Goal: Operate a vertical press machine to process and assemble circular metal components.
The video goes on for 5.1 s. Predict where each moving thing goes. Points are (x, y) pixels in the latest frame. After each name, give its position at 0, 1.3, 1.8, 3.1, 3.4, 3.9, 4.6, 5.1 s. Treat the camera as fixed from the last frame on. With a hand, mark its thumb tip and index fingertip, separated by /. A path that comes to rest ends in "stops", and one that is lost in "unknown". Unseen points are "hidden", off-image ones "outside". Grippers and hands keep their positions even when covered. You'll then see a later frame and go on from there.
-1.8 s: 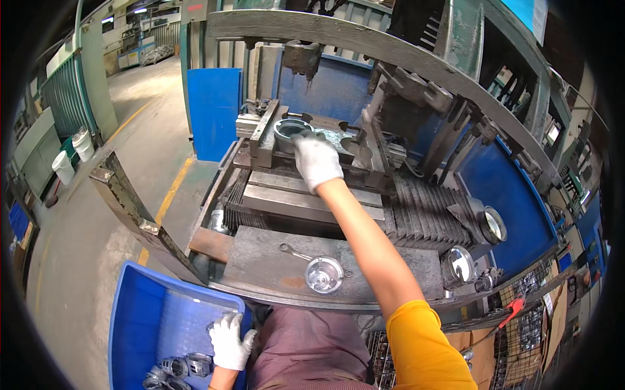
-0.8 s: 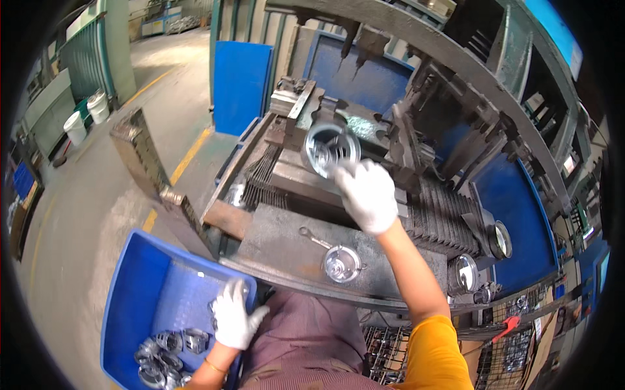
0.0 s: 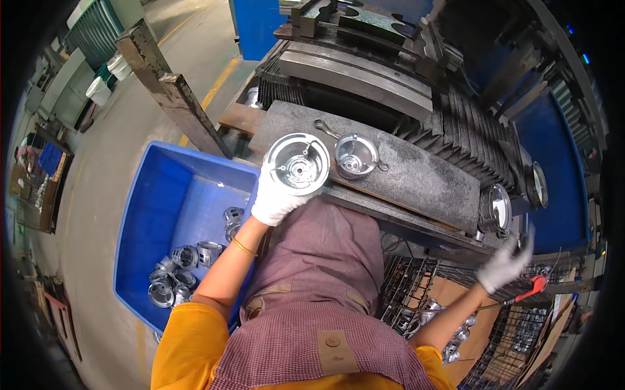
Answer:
round silver metal housing: (298, 164) (271, 117) (271, 145) (270, 139) stops
red air blow gun: (536, 286) (559, 277) (339, 185) (309, 175) (308, 174) (309, 174) (290, 163) (291, 162)
left hand: (318, 191)/(293, 148) (276, 138)/(264, 100) (281, 163)/(259, 123) (283, 155)/(261, 119) (281, 153)/(260, 120) (281, 152)/(260, 119) (286, 154)/(256, 117) (286, 154)/(256, 118)
right hand: (513, 232)/(528, 230) (544, 281)/(548, 282) (332, 196)/(336, 193) (304, 185)/(320, 182) (304, 185)/(320, 182) (304, 185)/(320, 181) (285, 174)/(303, 173) (285, 173)/(303, 172)

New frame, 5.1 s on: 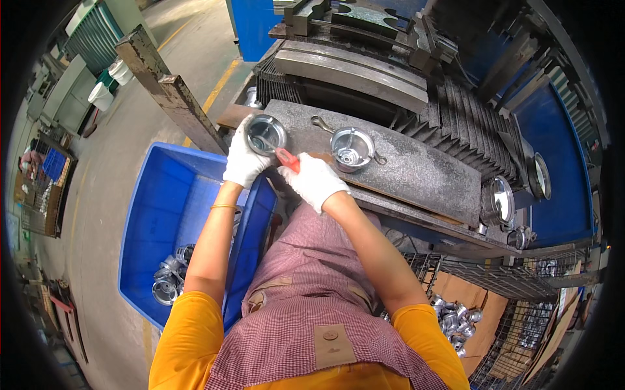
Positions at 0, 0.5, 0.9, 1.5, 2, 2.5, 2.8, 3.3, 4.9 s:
round silver metal housing: (266, 136) (268, 135) (267, 135) (267, 135) (267, 148) (290, 161) (285, 167) (280, 174) (365, 240)
red air blow gun: (287, 159) (299, 151) (299, 151) (306, 170) (389, 196) (458, 239) (466, 245) (506, 265) (538, 275)
left hand: (284, 152)/(253, 117) (281, 150)/(254, 116) (281, 148)/(256, 118) (279, 148)/(256, 118) (285, 169)/(245, 120) (308, 195)/(262, 124) (305, 207)/(262, 129) (302, 214)/(260, 137) (364, 249)/(367, 220)
right hand: (282, 170)/(300, 169) (293, 162)/(311, 161) (293, 161)/(310, 161) (301, 181)/(318, 178) (379, 200)/(378, 185) (451, 239)/(452, 235) (458, 243)/(459, 241) (505, 257)/(514, 251) (391, 257)/(400, 238)

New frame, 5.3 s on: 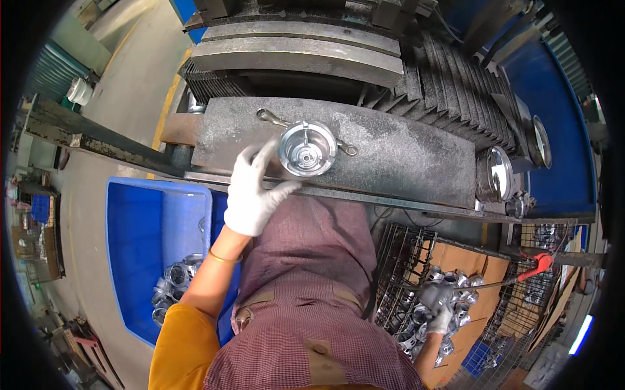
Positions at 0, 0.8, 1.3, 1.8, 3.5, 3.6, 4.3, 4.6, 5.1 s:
round silver metal housing: (308, 149) (328, 189) (295, 208) (302, 213) (299, 214) stops
left hand: (296, 189)/(270, 140) (329, 202)/(314, 159) (306, 220)/(280, 181) (314, 224)/(282, 175) (322, 231)/(281, 176) (322, 230)/(279, 177) (322, 230)/(282, 177) (320, 231)/(279, 176) (319, 230)/(289, 181)
right hand: (441, 304)/(438, 296) (364, 209)/(371, 188) (321, 210)/(326, 185) (332, 220)/(338, 192) (309, 213)/(333, 195) (306, 214)/(332, 195) (306, 214)/(331, 194) (305, 213)/(330, 193) (311, 206)/(327, 194)

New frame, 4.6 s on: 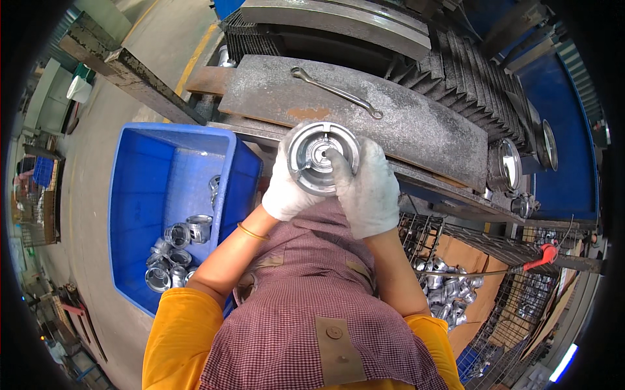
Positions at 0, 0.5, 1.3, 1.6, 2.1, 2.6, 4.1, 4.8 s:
round silver metal housing: (324, 159) (325, 158) (311, 149) (324, 145) (318, 153) (322, 160) (339, 161) (341, 166)
round silver metal housing: (215, 182) (215, 182) (215, 182) (215, 182) (215, 181) (182, 184) (269, 144) (268, 149)
left hand: (343, 184)/(308, 126) (341, 185)/(317, 131) (298, 195)/(274, 135) (199, 170)/(191, 160) (216, 186)/(212, 181) (170, 185)/(169, 190) (249, 142)/(245, 148) (243, 145)/(242, 151)
right hand: (333, 158)/(358, 143) (342, 149)/(356, 144) (336, 139)/(338, 136) (343, 139)/(345, 137) (339, 144)/(340, 142) (344, 150)/(342, 149) (365, 155)/(363, 151) (367, 163)/(366, 153)

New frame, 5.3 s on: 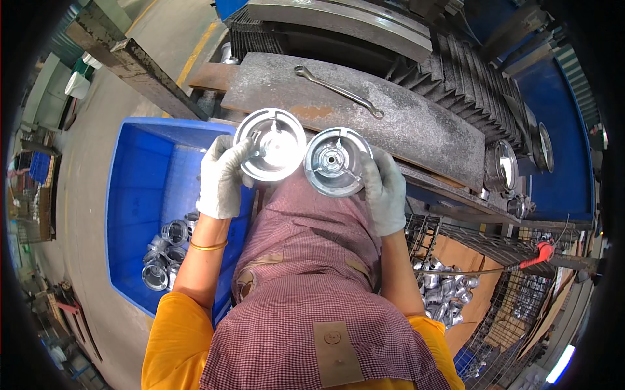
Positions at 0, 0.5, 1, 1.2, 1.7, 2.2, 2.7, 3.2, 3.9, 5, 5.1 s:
round silver metal housing: (338, 162) (337, 161) (338, 161) (339, 162) (340, 163) (342, 163) (346, 163) (346, 160) (347, 160) (373, 158) (388, 153)
round silver metal housing: (270, 144) (270, 145) (271, 145) (273, 146) (274, 147) (275, 148) (276, 148) (276, 148) (280, 148) (286, 128) (259, 111)
left hand: (243, 142)/(244, 146) (245, 141)/(243, 147) (246, 143)/(242, 150) (248, 145)/(245, 150) (250, 145)/(247, 151) (251, 146)/(248, 154) (251, 149)/(248, 153) (252, 157)/(247, 154) (253, 155)/(252, 156) (253, 133)/(260, 128) (231, 118)/(239, 112)
right hand: (365, 157)/(362, 151) (363, 156)/(362, 149) (362, 157)/(362, 148) (364, 158)/(364, 148) (365, 158)/(365, 148) (368, 159)/(366, 151) (372, 158)/(369, 150) (374, 157)/(371, 150) (373, 158)/(372, 147) (397, 158)/(393, 153) (413, 157)/(407, 154)

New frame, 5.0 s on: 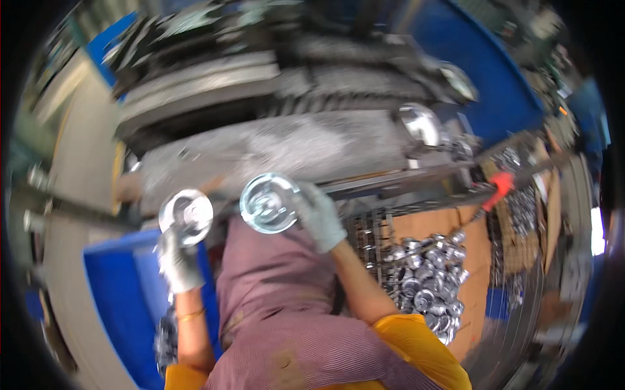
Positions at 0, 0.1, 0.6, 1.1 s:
round silver metal housing: (270, 203) (284, 189) (460, 138) (458, 139)
round silver metal housing: (186, 217) (161, 213) (158, 189) (157, 191)
left hand: (168, 232)/(173, 224) (148, 226)/(154, 217) (136, 205)/(142, 198) (198, 273)/(191, 266)
right hand: (289, 192)/(288, 187) (307, 181)/(305, 177) (464, 146)/(458, 145) (453, 141)/(451, 142)

